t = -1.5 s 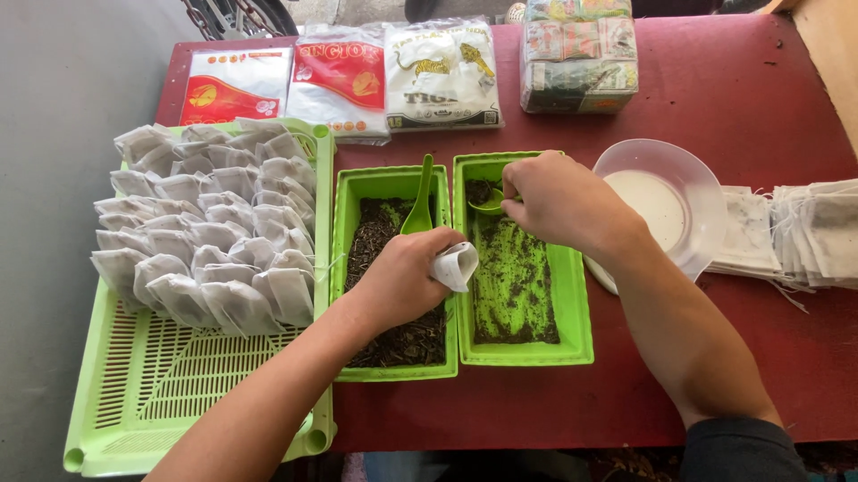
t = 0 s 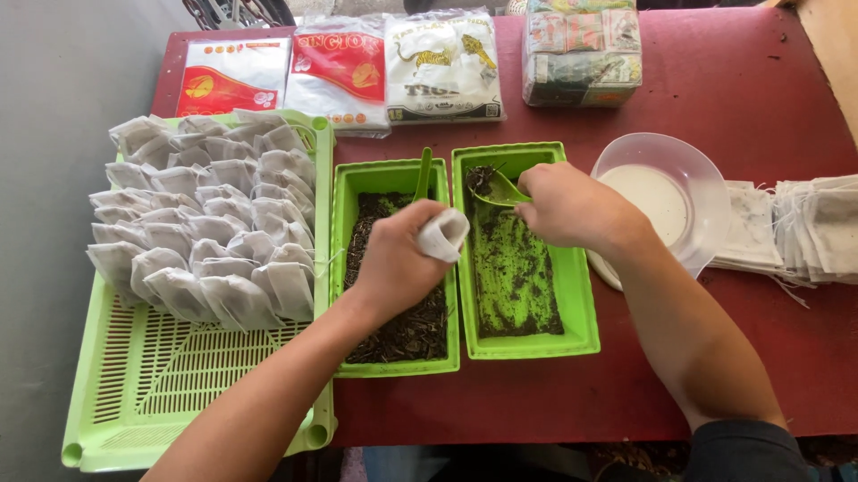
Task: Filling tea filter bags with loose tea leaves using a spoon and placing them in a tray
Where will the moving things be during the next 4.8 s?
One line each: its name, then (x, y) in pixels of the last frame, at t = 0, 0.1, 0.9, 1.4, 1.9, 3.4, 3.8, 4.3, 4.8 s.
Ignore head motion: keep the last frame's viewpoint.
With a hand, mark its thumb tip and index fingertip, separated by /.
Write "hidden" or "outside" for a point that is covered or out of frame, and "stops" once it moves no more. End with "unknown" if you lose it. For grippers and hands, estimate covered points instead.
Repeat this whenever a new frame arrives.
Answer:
white tea filter bag: (442, 236) (429, 224) (441, 240) (435, 241) (407, 228) (418, 227) (415, 230) (407, 239) (368, 220)
green plastic spoon: (509, 194) (512, 190) (505, 227) (470, 212) (430, 233) (512, 189) (522, 177) stops
left hand: (455, 250)/(460, 222) (447, 235)/(442, 213) (446, 245)/(444, 216) (451, 246)/(437, 216) (445, 238)/(417, 193) (447, 232)/(429, 203) (443, 244)/(425, 199) (445, 273)/(424, 233) (400, 233)/(384, 233)
right hand: (522, 204)/(527, 197) (530, 205)/(533, 199) (527, 235)/(514, 223) (480, 228)/(467, 210) (442, 266)/(422, 249) (541, 164)/(543, 143) (436, 250)/(428, 247) (429, 259)/(425, 258) (428, 172)/(422, 143)

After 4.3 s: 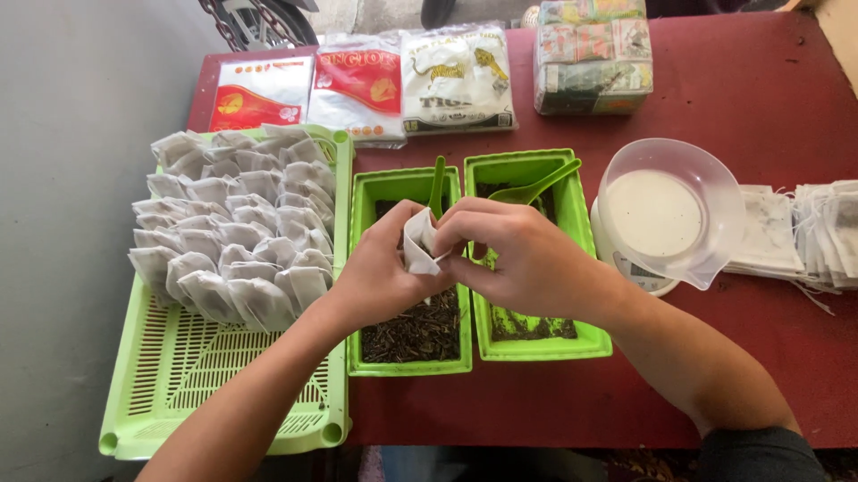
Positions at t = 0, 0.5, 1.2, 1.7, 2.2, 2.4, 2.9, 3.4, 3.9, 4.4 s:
white tea filter bag: (421, 242) (385, 225) (370, 219) (362, 214) (360, 213) (358, 212) (356, 211) (344, 209) (338, 207) (346, 209)
green plastic spoon: (437, 191) (437, 191) (415, 235) (386, 191) (399, 217) (397, 218) (411, 210) (413, 226) (424, 230) (422, 225)
left hand: (458, 276)/(438, 237) (415, 238)/(400, 237) (400, 217)/(382, 212) (383, 211)/(371, 210) (381, 209)/(371, 211) (379, 206)/(368, 210) (375, 205)/(365, 210) (369, 204)/(357, 214) (365, 200)/(355, 213) (375, 205)/(359, 218)
right hand: (442, 260)/(438, 259) (443, 179)/(437, 152) (416, 221)/(415, 213) (403, 197)/(393, 190) (400, 201)/(403, 221) (396, 200)/(406, 222) (412, 187)/(420, 208) (416, 189)/(421, 207) (428, 192)/(432, 209) (427, 189)/(437, 205)

